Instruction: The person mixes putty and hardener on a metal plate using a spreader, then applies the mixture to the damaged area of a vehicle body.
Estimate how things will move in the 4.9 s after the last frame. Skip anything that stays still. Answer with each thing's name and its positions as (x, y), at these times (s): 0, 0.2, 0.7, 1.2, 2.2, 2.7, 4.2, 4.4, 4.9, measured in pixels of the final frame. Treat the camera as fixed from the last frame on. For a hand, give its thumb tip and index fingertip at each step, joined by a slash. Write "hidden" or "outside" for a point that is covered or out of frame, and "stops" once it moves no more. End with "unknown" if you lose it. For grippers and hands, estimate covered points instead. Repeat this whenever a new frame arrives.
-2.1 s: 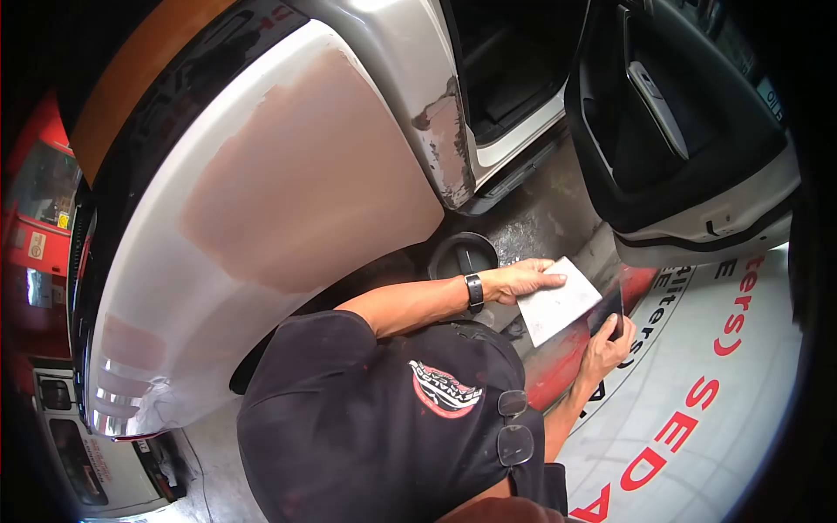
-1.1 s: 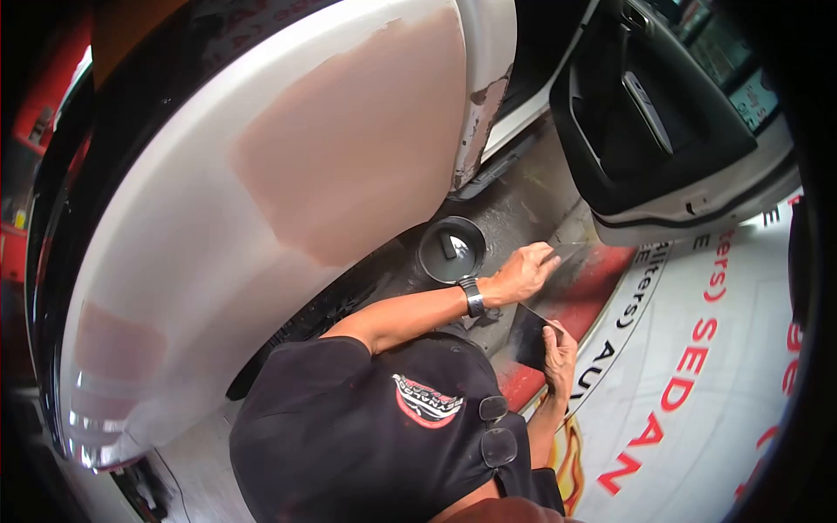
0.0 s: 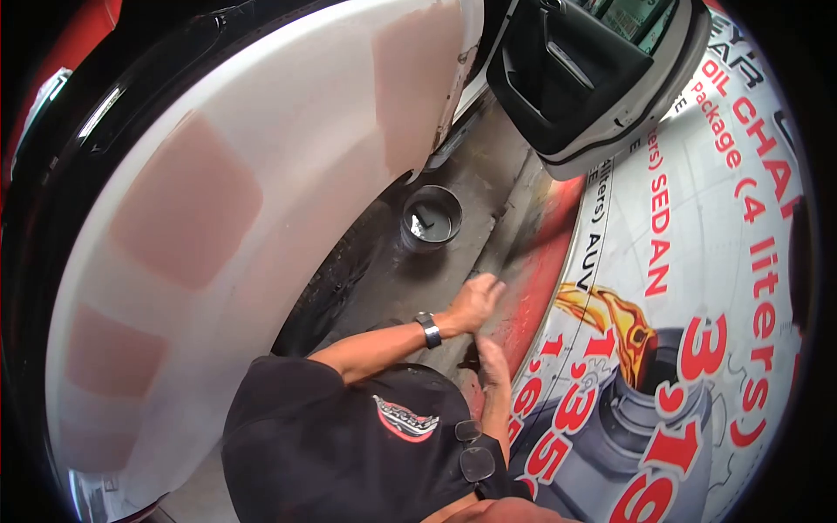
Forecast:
square metal spreader plate: (492, 288) (468, 331) (448, 372) (430, 420) (463, 387) (459, 405) (429, 437) (402, 497) outside
square metal spreader plate: (472, 354) (459, 376) (481, 414) (490, 444) (485, 412) (502, 417) (456, 521) outside outside
left hand: (502, 286)/(492, 289) (477, 330)/(463, 331) (453, 356)/(457, 365) (440, 410)/(454, 411) (454, 391)/(474, 386) (457, 405)/(478, 404) (433, 427)/(433, 429) (402, 499)/(402, 491) outside
right hand: (478, 336)/(465, 336) (463, 363)/(454, 356) (499, 417)/(504, 406) (493, 452)/(506, 442) (488, 424)/(497, 411) (528, 427)/(515, 409) outside outside outside

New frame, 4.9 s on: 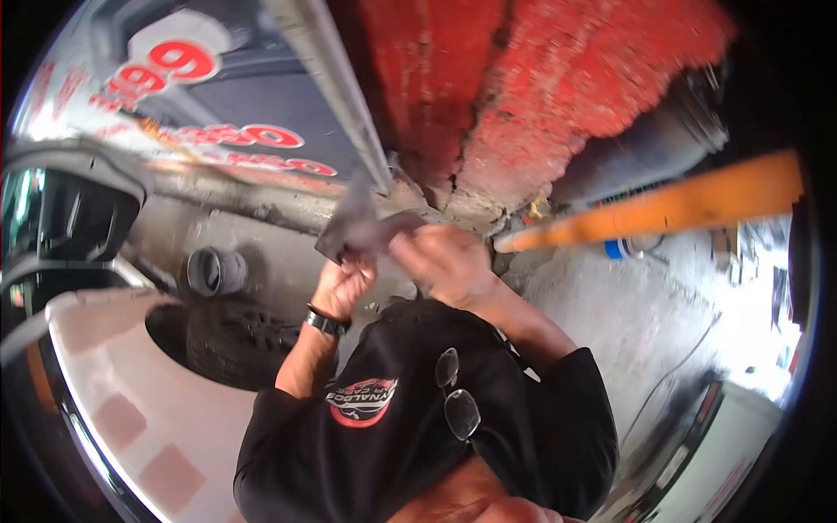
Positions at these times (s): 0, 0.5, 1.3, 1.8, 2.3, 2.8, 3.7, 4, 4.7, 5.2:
square metal spreader plate: (348, 221) (433, 248) (652, 359) (677, 286) (716, 256) (717, 249) (683, 349) (679, 358) (691, 322) (650, 285)
square metal spreader plate: (387, 233) (458, 252) (666, 337) (684, 319) (738, 277) (741, 266) (701, 348) (689, 342) (695, 313) (650, 267)
left hand: (351, 229)/(365, 228) (431, 257)/(434, 267) (665, 347)/(666, 349) (677, 276)/(676, 277) (713, 270)/(714, 275) (719, 247)/(717, 239) (683, 358)/(680, 353) (683, 357)/(685, 354) (694, 326)/(690, 323) (647, 282)/(647, 282)
right hand: (413, 263)/(409, 243) (470, 267)/(472, 246) (671, 346)/(672, 338) (683, 323)/(691, 315) (736, 290)/(741, 277) (742, 278)/(741, 271) (704, 341)/(697, 333) (691, 338)/(688, 332) (696, 308)/(691, 307) (658, 316)/(652, 318)

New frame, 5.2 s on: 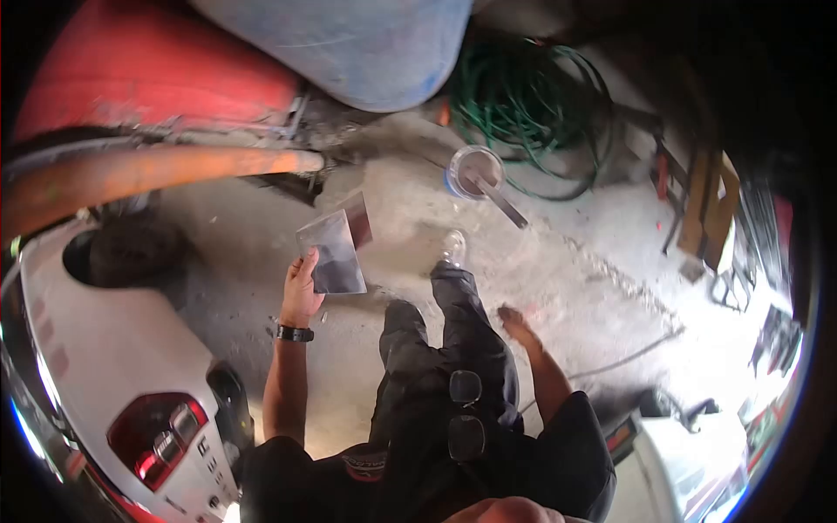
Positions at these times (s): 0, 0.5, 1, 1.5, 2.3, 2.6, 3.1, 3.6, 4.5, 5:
square metal spreader plate: (332, 254) (389, 181) (383, 171) (403, 169) (471, 163) (483, 162) (472, 166) (465, 163) (409, 217) (410, 225)
square metal spreader plate: (356, 220) (412, 158) (400, 147) (419, 145) (459, 132) (493, 129) (489, 133) (467, 132) (424, 191) (430, 185)
long metal putty stick: (498, 200) (498, 200) (492, 188) (497, 204) (548, 226) (531, 214) (512, 241) (561, 241) (508, 191) (508, 191)
red hardener tube: (662, 177) (662, 177) (662, 177) (662, 177) (662, 177) (662, 177) (662, 177) (662, 177) (660, 168) (574, 212)
left hand: (309, 247)/(325, 246) (376, 177)/(380, 178) (372, 167)/(377, 166) (393, 159)/(395, 166) (455, 140)/(466, 149) (470, 131)/(483, 142) (460, 136)/(464, 148) (439, 139)/(458, 142) (389, 193)/(403, 195) (386, 194)/(407, 193)
right hand: (498, 306)/(496, 305) (501, 220)/(503, 219) (486, 191)/(487, 189) (524, 223)/(519, 213) (602, 281)/(593, 259) (559, 263)/(560, 247) (526, 299)/(525, 284) (597, 289)/(593, 270) (654, 175)/(667, 172) (577, 213)/(570, 206)

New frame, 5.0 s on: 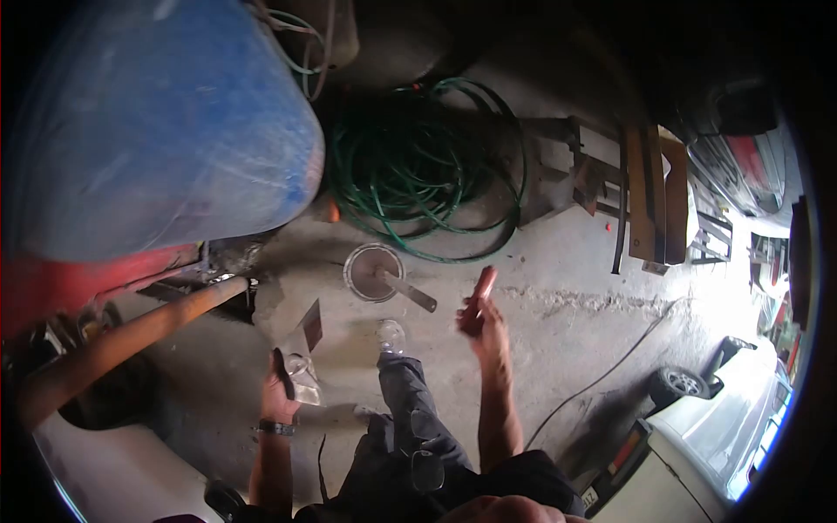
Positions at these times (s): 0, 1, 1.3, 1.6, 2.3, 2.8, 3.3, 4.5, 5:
square metal spreader plate: (299, 377) outside outside outside outside outside outside outside (376, 402)
square metal spreader plate: (309, 328) outside outside outside outside outside outside outside (353, 351)
red hardener tube: (479, 298) outside outside outside outside outside outside outside (568, 310)
left hand: (268, 355)/(288, 344) outside outside outside outside outside outside outside (350, 414)/(327, 392)
right hand: (482, 299)/(475, 291) outside outside outside outside outside outside outside (560, 283)/(560, 276)

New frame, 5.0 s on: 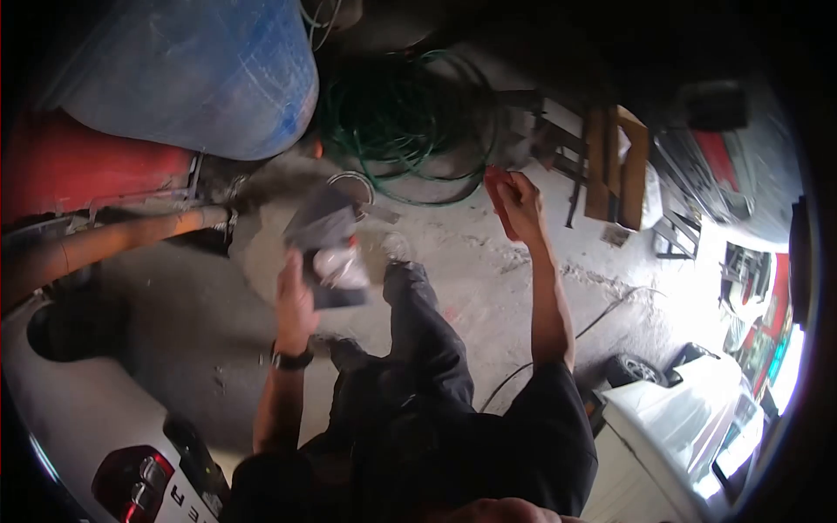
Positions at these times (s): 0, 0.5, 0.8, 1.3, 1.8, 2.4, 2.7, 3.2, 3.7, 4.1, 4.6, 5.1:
square metal spreader plate: (335, 271) (445, 161) (451, 152) (399, 158) (320, 262) (233, 419) (217, 483) (169, 474) (68, 417) (47, 377) (23, 358) (23, 342)
square metal spreader plate: (322, 220) (436, 106) (443, 99) (416, 126) (329, 215) (214, 391) (185, 470) (137, 439) (47, 410) (45, 374) hidden hidden
red hardener tube: (502, 200) (490, 160) (488, 151) (548, 159) (546, 136) hidden hidden hidden hidden hidden hidden hidden
left hand: (310, 282)/(294, 253) (418, 137)/(426, 168) (430, 128)/(442, 152) (368, 143)/(390, 142) (294, 236)/(312, 228) (207, 421)/(215, 405) (203, 484)/(207, 479) (150, 472)/(162, 465) (64, 422)/(64, 411) (45, 383)/(55, 380) (24, 366)/(20, 355) (23, 351)/(23, 342)
right hand: (499, 187)/(500, 184) (511, 179)/(507, 153) (515, 174)/(509, 143) (547, 146)/(550, 145) (548, 143)/(558, 134) (438, 337)/(445, 341) (250, 420)/(255, 403) (135, 414)/(137, 412) (50, 408)/(45, 411) (52, 377)/(52, 387) unknown

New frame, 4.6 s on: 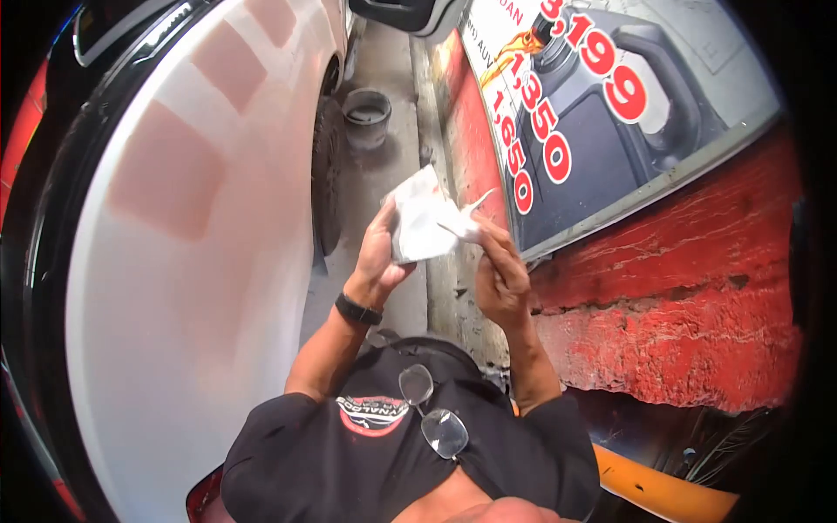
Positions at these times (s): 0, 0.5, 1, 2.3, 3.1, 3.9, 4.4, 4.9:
square metal spreader plate: (421, 216) (383, 126) (422, 63) (410, 13) (437, 14) (421, 19) (415, 21) (412, 22)
square metal spreader plate: (471, 222) (440, 109) (474, 38) (449, 9) outside (438, 14) (443, 3) (448, 26)
left hand: (391, 195)/(421, 191) (362, 114)/(378, 116) (407, 55)/(424, 55) (397, 6)/(409, 7) (423, 11)/(437, 9) (411, 8)/(421, 23) (399, 11)/(413, 15) (397, 14)/(413, 14)
right hand: (481, 259)/(468, 226) (461, 132)/(443, 103) (479, 44)/(477, 36) (456, 16)/(445, 3) outside (433, 22)/(424, 16) (447, 13)/outside (451, 35)/(438, 23)

